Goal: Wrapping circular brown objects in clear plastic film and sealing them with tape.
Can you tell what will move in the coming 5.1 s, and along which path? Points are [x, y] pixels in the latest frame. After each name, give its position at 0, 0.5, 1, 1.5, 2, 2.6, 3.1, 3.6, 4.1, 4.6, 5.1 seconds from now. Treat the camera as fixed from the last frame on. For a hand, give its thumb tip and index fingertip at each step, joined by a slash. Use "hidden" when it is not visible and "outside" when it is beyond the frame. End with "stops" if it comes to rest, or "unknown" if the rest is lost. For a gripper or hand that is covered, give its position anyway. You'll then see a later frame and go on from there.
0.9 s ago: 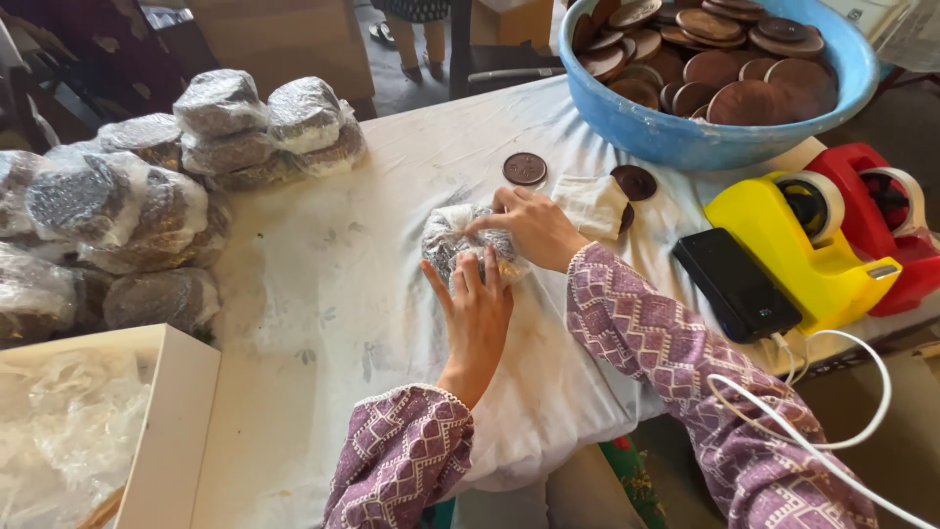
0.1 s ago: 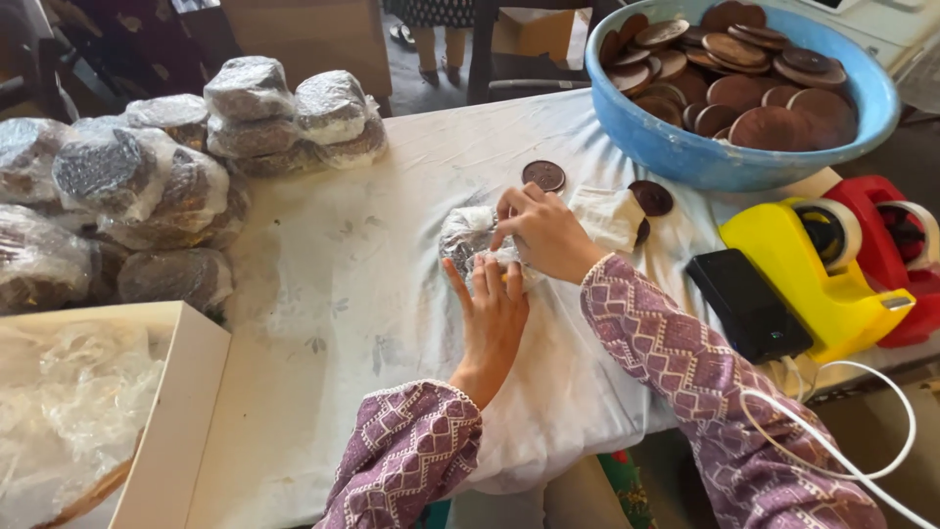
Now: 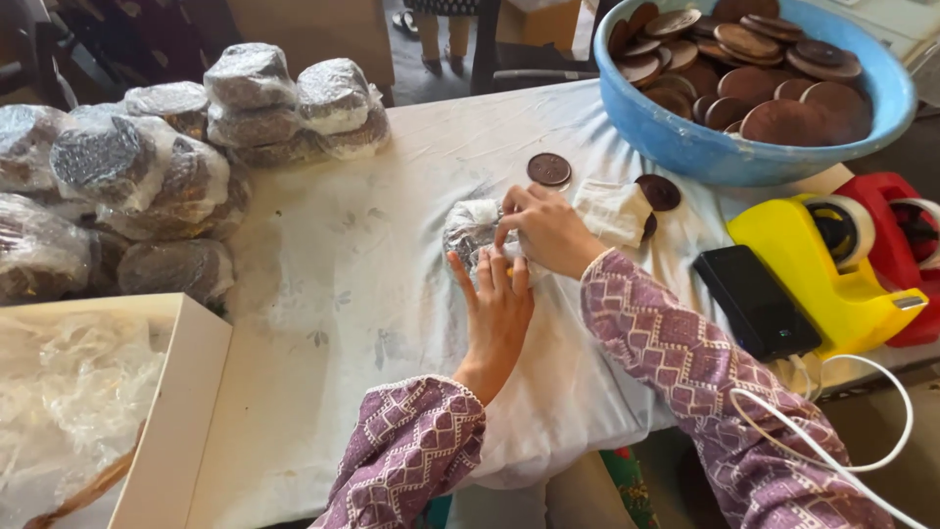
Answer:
plastic-wrapped stack of brown discs: [486, 238] [486, 240] [490, 241] [489, 241] [483, 218] [472, 230] [471, 229] [473, 231] [473, 232] [476, 215] [484, 214]
left hand: [516, 285]/[510, 256] [520, 285]/[511, 257] [531, 277]/[499, 249] [437, 236]/[424, 235] [408, 231]/[430, 211] [434, 233]/[411, 217] [417, 224]/[394, 217] [431, 226]/[425, 222] [439, 232]/[397, 221] [445, 234]/[401, 210] [451, 234]/[399, 212]
right hand: [520, 234]/[506, 242] [519, 230]/[511, 240] [529, 211]/[514, 201] [534, 204]/[528, 219] [555, 185]/[527, 196] [525, 199]/[523, 187] [525, 213]/[533, 217] [512, 224]/[521, 244] [512, 224]/[518, 245] [522, 211]/[521, 222] [525, 212]/[528, 208]

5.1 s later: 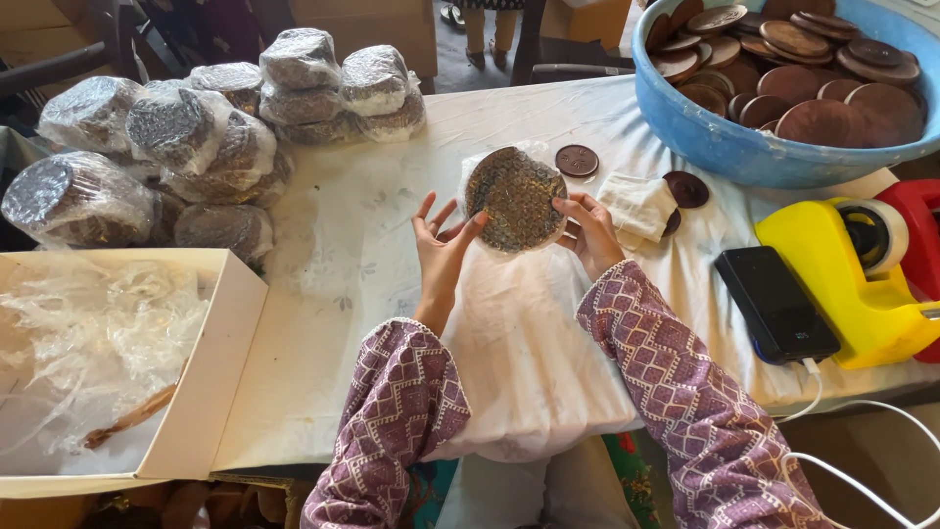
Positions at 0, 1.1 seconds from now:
left hand: [481, 218]/[433, 194] [486, 222]/[491, 224]
right hand: [557, 201]/[561, 197] [552, 202]/[533, 208]

